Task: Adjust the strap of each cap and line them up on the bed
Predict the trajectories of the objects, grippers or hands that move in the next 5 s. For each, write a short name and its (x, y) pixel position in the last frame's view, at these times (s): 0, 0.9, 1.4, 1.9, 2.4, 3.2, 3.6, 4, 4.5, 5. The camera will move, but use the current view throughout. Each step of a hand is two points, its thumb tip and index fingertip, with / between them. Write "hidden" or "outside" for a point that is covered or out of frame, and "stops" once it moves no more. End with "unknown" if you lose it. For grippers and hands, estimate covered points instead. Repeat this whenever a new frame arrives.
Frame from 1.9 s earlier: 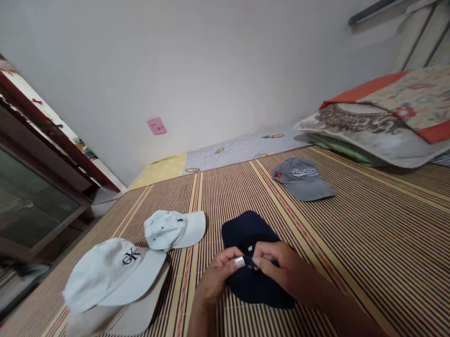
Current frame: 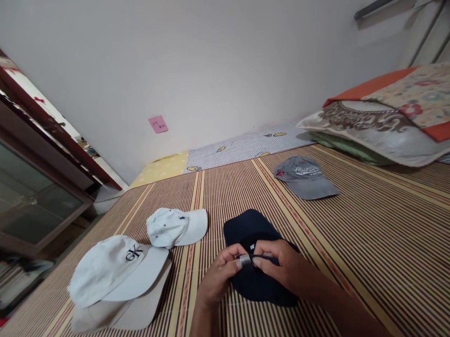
left hand: (246, 259)/(246, 264) (249, 253)/(245, 265) (241, 251)/(239, 262) (243, 253)/(242, 263) (247, 256)/(245, 263) (242, 254)/(240, 259) (244, 253)/(242, 260) (245, 257)/(242, 258) (247, 259)/(243, 259) (246, 257)/(242, 253)
right hand: (255, 260)/(265, 269) (253, 249)/(244, 249) (262, 252)/(259, 256) (262, 262)/(261, 266) (262, 259)/(269, 268) (273, 264)/(276, 269) (261, 255)/(267, 267) (258, 257)/(267, 271) (259, 260)/(269, 274) (258, 256)/(268, 268)

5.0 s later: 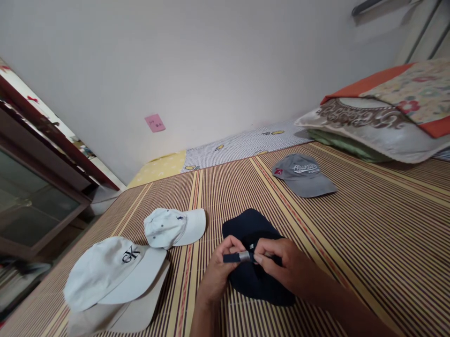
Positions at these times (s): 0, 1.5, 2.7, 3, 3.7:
navy baseball cap: (257, 258) (259, 256) (260, 258) (259, 257) (256, 274)
left hand: (244, 257)/(240, 254) (235, 249)/(230, 257) (244, 258)/(242, 265) (244, 256)/(239, 264) (228, 258)/(227, 264)
right hand: (257, 256)/(266, 269) (272, 253)/(260, 239) (274, 249)/(269, 245) (273, 244)/(269, 245) (286, 268)/(289, 267)

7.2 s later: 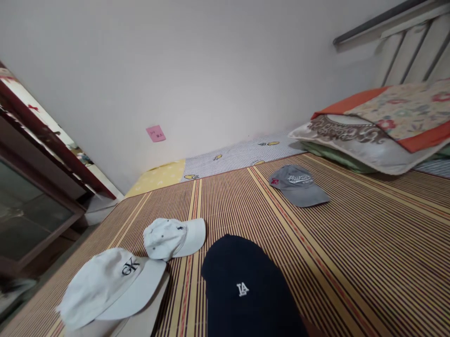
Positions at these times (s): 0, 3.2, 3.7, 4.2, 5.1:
navy baseball cap: hidden (303, 271) (270, 263) (261, 259) (269, 241)

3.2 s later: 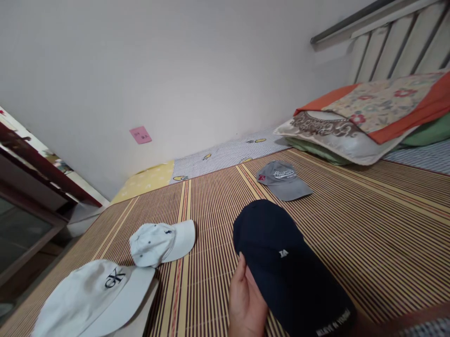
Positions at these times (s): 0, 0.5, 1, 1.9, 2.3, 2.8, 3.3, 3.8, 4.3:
navy baseball cap: (286, 265) (257, 260) (247, 257) (255, 238) (261, 230) (231, 217) (236, 183) (241, 182) (242, 183)
left hand: (243, 252)/(253, 241) (227, 252)/(231, 243) (218, 249)/(222, 242) (237, 256)/(239, 246) (257, 270)/(252, 256) (236, 253)/(227, 243) (241, 208)/(236, 200) (239, 198)/(238, 196) (240, 198)/(239, 197)

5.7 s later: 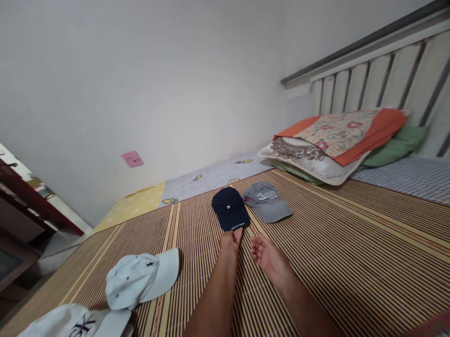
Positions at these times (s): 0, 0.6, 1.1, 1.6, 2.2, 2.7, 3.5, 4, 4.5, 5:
white cap with polo logo: (141, 278) (141, 278) (141, 278) (141, 278) (141, 278) (141, 278) (141, 278) (141, 281) (167, 266) (189, 267)
right hand: (258, 234)/(253, 239) (275, 230)/(274, 227) (278, 213)/(276, 212) (276, 207)/(274, 206) (245, 227)/(245, 228) unknown

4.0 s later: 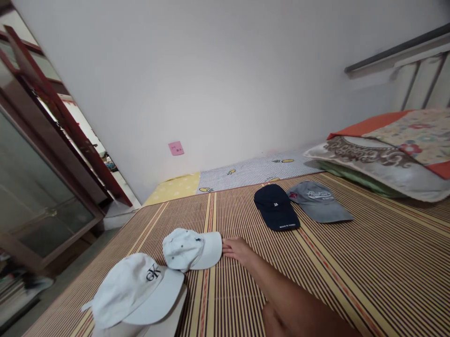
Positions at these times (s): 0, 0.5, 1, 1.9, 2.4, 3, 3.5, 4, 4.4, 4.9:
white cap with polo logo: (191, 249) (220, 241) (247, 246) (267, 273) (276, 284) (270, 277) (270, 276) (271, 272) (269, 271) (267, 271)
left hand: (288, 294)/(286, 294) (267, 278)/(274, 283) (236, 248)/(230, 237) (235, 258)/(236, 251) (246, 260)/(243, 269) (252, 267)/(247, 272) (252, 270)/(254, 265) (260, 274)/(259, 275) (256, 269)/(259, 275) (253, 270)/(254, 279)
right hand: (221, 237)/(221, 241) (251, 238)/(252, 239) (275, 248)/(264, 245) (290, 254)/(280, 242) (285, 256)/(289, 263) (291, 264)/(284, 268) (297, 288)/(299, 285) (287, 252)/(285, 267) (274, 251)/(276, 266) (268, 262)/(274, 274)

